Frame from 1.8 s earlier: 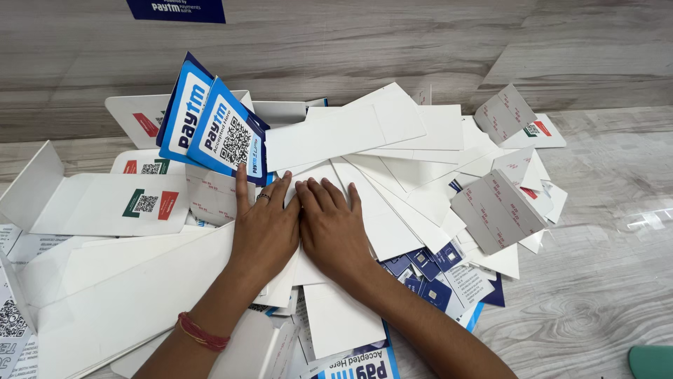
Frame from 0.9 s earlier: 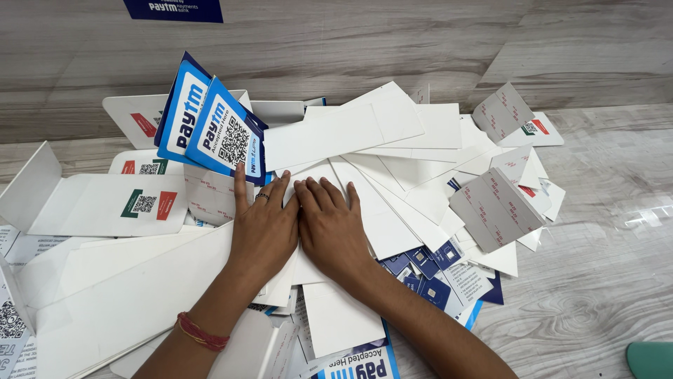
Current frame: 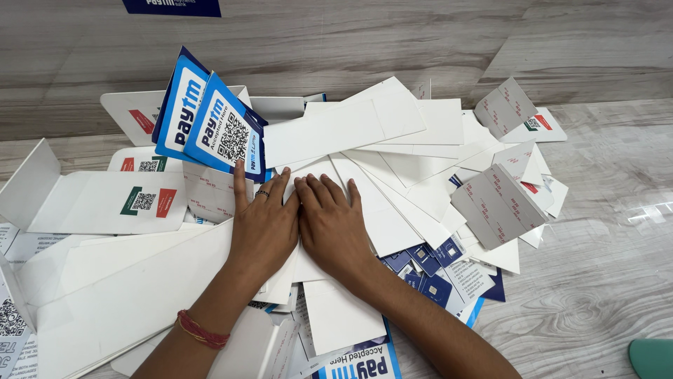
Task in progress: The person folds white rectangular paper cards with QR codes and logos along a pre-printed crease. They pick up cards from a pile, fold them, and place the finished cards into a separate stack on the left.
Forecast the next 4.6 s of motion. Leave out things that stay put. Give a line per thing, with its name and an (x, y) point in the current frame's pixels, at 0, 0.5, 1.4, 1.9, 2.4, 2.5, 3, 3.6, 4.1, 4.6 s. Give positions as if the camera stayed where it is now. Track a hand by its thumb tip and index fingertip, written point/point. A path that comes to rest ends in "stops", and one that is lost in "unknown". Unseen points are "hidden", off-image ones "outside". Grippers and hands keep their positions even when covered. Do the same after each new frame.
stack of long white cards: (424, 125) (424, 125) (565, 59) (344, 128) (362, 162) (361, 168) (362, 179) (411, 117) (461, 97) (482, 86)
small bunch of long white cards: (405, 199) (405, 199) (405, 199) (405, 199) (405, 199) (405, 199) (405, 199) (438, 210) (458, 202) (431, 105)
left hand: (297, 207)/(297, 186) (294, 206)/(301, 180) (292, 204)/(299, 177) (300, 182)/(236, 140) (309, 184)/(295, 179) (313, 190)/(288, 175) (307, 194)/(283, 187) (423, 262)/(423, 231) (439, 222)/(448, 207) (301, 85)/(301, 124)
right hand: (305, 214)/(303, 180) (409, 129)/(426, 105) (622, 112)/outside (437, 132)/(451, 104) (416, 168)/(439, 137) (420, 175)/(441, 146) (437, 173)/(435, 163) (482, 150)/(484, 140) (531, 146)/(528, 138) (544, 154)/(534, 146)

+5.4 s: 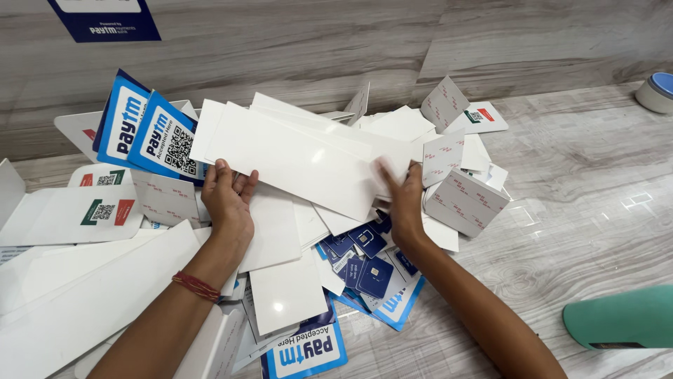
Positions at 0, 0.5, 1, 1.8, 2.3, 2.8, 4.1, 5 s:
stack of long white cards: (310, 156) (317, 145) (320, 156) (333, 158) (339, 165) (338, 165) (312, 191) outside
left hand: (221, 158)/(232, 165) (216, 146)/(224, 146) (192, 154)/(207, 155) (244, 147)/(236, 138) (250, 143)/(260, 150) (250, 140)/(266, 158) (279, 225)/(269, 214) outside
right hand: (382, 167)/(400, 161) (393, 160)/(409, 142) (395, 164)/(405, 142) (393, 170)/(397, 154) (396, 174)/(407, 150) (417, 162)/(407, 153) (447, 157)/(414, 156) (413, 157)/(402, 164)

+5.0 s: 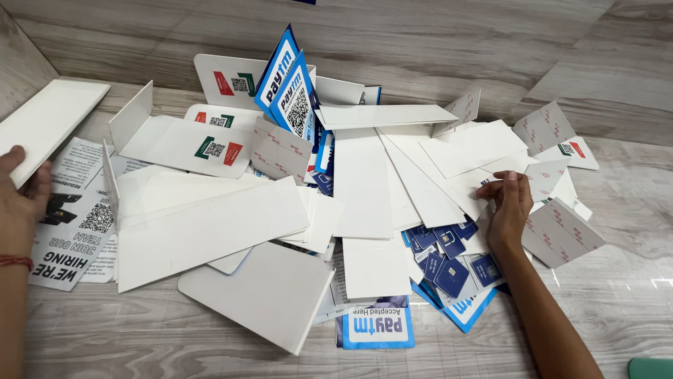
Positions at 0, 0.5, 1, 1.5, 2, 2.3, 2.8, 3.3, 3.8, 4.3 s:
stack of long white cards: (44, 126) (42, 113) (73, 127) stops
folded white QR card: (181, 143) (181, 143) (181, 143) (181, 143) (181, 143) (181, 143) (198, 145) (300, 157) (422, 172) (410, 174)
left hand: (17, 147)/(30, 160) (0, 140)/(28, 135) (32, 164)/(47, 181) (72, 191)/(49, 212) (103, 227)/(87, 247) (97, 166)/(81, 166) (160, 134)/(134, 120) unknown
right hand: (513, 174)/(496, 177) (507, 172)/(493, 176) (497, 173)/(492, 177) (499, 173)/(492, 177) (498, 175)/(490, 178) (496, 176)/(486, 179) (499, 179)/(488, 182) (482, 184)/(486, 183) (462, 188)/(467, 180) (454, 200)/(469, 194)

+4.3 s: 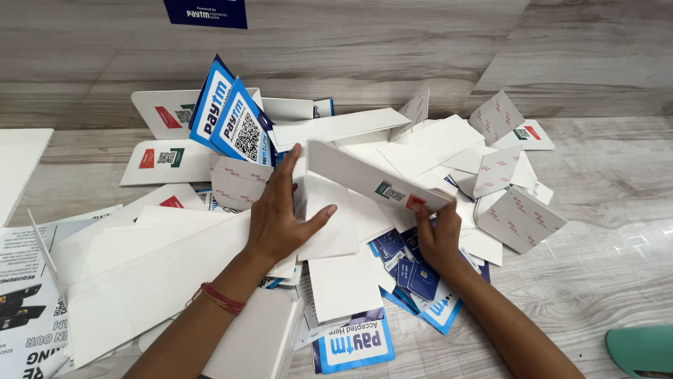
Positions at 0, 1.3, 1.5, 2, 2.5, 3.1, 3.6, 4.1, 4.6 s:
folded white QR card: (368, 184) (368, 190) (368, 193) (365, 190) (419, 153) (351, 194) (339, 127) (328, 148) (343, 133)
folded white QR card: (520, 219) (520, 219) (520, 219) (520, 219) (520, 219) (520, 219) (487, 218) (528, 182) (413, 110)
blue Paytm QR stand: (242, 133) (247, 123) (251, 124) (256, 119) (244, 126) stops
left hand: (332, 209)/(297, 148) (247, 147)/(245, 136) (271, 162)/(277, 145) (300, 176)/(292, 141) (330, 218)/(306, 160) (301, 186)/(295, 173) (285, 155)/(297, 162) (299, 185)/(307, 176) (310, 171)/(319, 163)
right hand: (416, 203)/(430, 194) (418, 213)/(421, 206) (416, 214)/(420, 208) (418, 213)/(417, 207) (451, 196)/(450, 198) (452, 192)/(459, 178) (498, 204)/(519, 204) (578, 171)/(581, 181) (394, 195)/(405, 205)

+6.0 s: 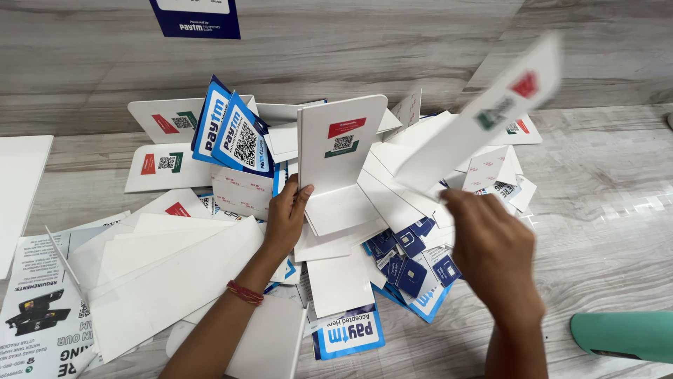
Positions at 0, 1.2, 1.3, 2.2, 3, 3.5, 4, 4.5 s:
folded white QR card: (339, 160) (354, 188) (354, 188) (335, 162) (326, 157) (304, 154) (337, 170) (331, 180)
folded white QR card: (486, 168) hidden hidden (546, 195) (459, 154) (350, 167) hidden hidden
left hand: (311, 187)/(312, 187) (322, 192)/(320, 188) (323, 192)/(321, 187) (306, 185)/(307, 183) (300, 184)/(304, 177) (293, 182)/(301, 178) (299, 186)/(304, 182) (316, 188)/(304, 176)
right hand: (459, 208)/(448, 197) (450, 164)/(460, 159) (457, 161)/(496, 143) (492, 213)/(586, 180) (438, 255)/(523, 234) (369, 250)/(393, 234) (359, 234)/(352, 229) (352, 239)/(333, 222)

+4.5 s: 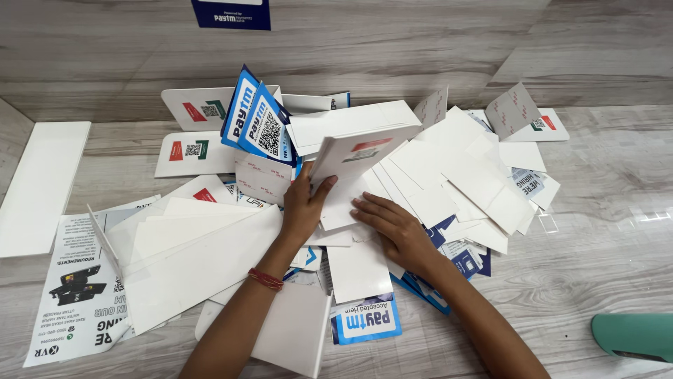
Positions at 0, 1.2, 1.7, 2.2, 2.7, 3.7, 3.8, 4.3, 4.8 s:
folded white QR card: (352, 171) (353, 174) (352, 178) (351, 175) (350, 176) (345, 170) (344, 161) (244, 133) (75, 97)
long white card: hidden (425, 185) (406, 194) (417, 185) (407, 179) (422, 194) (422, 197) (414, 192) (414, 192)
left hand: (336, 178)/(325, 166) (334, 177)/(326, 173) (333, 178)/(325, 174) (331, 176)/(324, 166) (330, 176)/(323, 166) (325, 176)/(322, 173) (323, 175)/(321, 170) (260, 170)/(248, 155) (91, 145)/(67, 130)
right hand: (371, 229)/(354, 212) (444, 209)/(470, 182) (426, 220)/(438, 215) (441, 207)/(441, 198) (412, 196)/(448, 169) (451, 215)/(458, 202) (461, 211)/(469, 199) (439, 211)/(478, 171) (413, 227)/(443, 176)

